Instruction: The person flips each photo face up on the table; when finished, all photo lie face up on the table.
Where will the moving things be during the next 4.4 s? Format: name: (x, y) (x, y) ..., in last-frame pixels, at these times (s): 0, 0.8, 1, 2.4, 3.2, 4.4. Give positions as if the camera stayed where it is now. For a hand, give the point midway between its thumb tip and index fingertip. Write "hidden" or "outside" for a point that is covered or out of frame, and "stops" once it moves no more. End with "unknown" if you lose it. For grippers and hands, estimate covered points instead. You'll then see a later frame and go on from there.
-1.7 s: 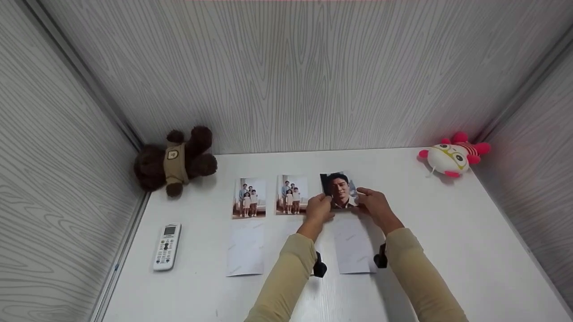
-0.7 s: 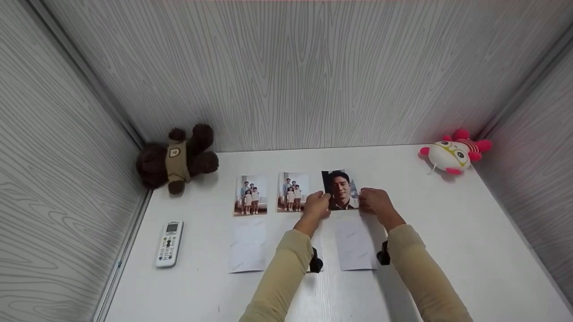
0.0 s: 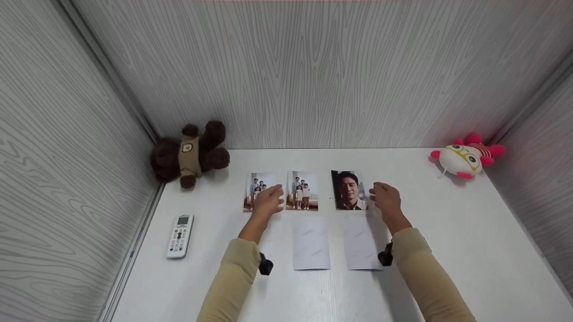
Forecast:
photo of a man in a dark sweater: (255, 240) (255, 240) (255, 240) (257, 239) (259, 233) (274, 224)
left hand: (278, 183) (226, 214) (227, 217) (238, 223) (241, 220) (246, 209)
right hand: (371, 179) (310, 195) (297, 205) (276, 220) (282, 213) (284, 209)

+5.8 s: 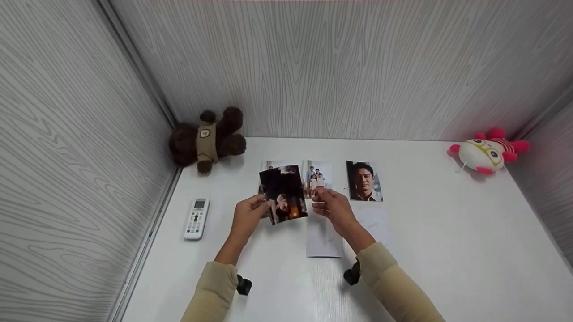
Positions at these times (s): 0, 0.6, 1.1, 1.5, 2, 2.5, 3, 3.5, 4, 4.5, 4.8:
photo of a man in a dark sweater: (284, 194) (288, 207) (290, 214) (291, 206) (289, 202) (290, 211) (288, 209) (292, 212) (292, 197) stops
left hand: (267, 195) (270, 202) (274, 205) (269, 205) (274, 206) (273, 211) (271, 205) (273, 205) (267, 191) (275, 194) (276, 198)
right hand: (313, 186) (300, 191) (297, 196) (300, 192) (301, 191) (308, 189) (302, 193) (303, 195) (305, 190) stops

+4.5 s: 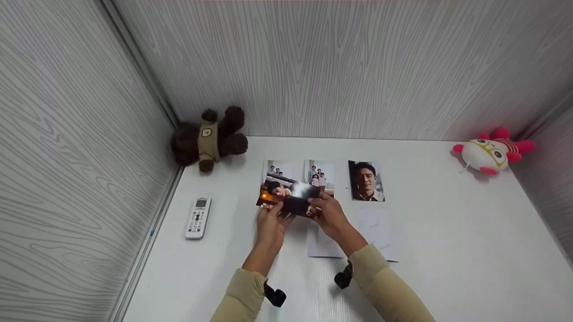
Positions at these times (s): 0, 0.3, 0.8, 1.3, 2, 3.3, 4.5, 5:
photo of a man in a dark sweater: (289, 197) (292, 201) (293, 215) (286, 216) (274, 226) (266, 228) stops
left hand: (277, 194) (278, 197) (280, 204) (270, 202) (259, 212) (247, 205) (301, 209) (307, 211)
right hand: (304, 191) (306, 191) (298, 201) (295, 207) (286, 218) (312, 206) (348, 206) (347, 206)

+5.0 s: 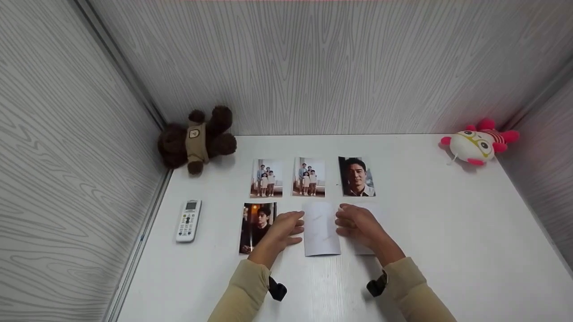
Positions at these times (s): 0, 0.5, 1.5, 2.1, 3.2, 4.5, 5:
photo of a dog in autumn leaves: (321, 229) (321, 230) (320, 227) (323, 220) (326, 221) (315, 193) (322, 213)
left hand: (298, 209) (293, 211) (302, 213) (303, 207) (308, 207) (301, 196) (305, 202)

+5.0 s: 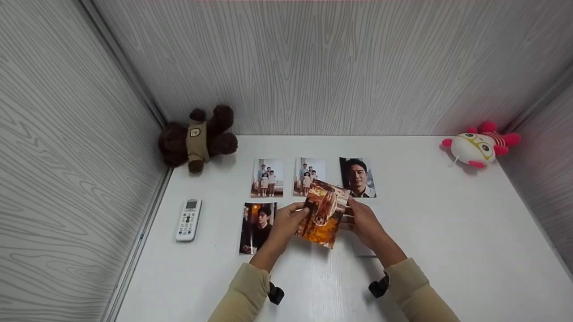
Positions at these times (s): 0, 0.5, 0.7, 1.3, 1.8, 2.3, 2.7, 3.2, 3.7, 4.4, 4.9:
photo of a dog in autumn leaves: (323, 214) (323, 215) (323, 214) (320, 205) (321, 212) (323, 219) (322, 215) (318, 202) (317, 201) (323, 220) (319, 224)
right hand: (339, 195) (332, 195) (333, 194) (333, 190) (340, 190) (334, 197) (337, 198) (335, 196) (337, 196) (329, 204) (327, 213)

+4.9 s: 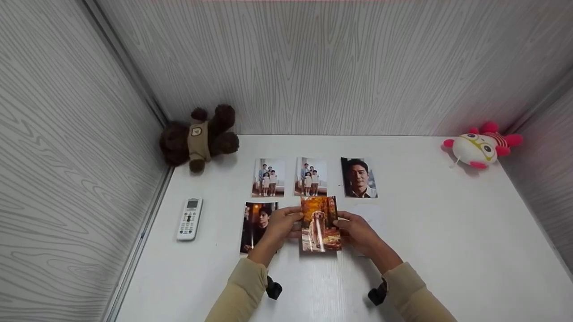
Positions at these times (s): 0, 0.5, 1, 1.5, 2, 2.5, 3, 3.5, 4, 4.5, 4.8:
photo with a white back: (371, 221) (371, 221) (371, 221) (371, 221) (371, 221) (371, 221) (371, 221) (377, 230) (381, 227) (378, 218) (377, 215)
left hand: (299, 206) (295, 209) (292, 209) (292, 205) (332, 197) (345, 204) (346, 208) (352, 212) stops
right hand: (328, 213) (326, 215) (330, 216) (339, 212) (370, 200) (397, 203) (394, 209) (390, 212) (387, 207) (383, 202) (379, 202)

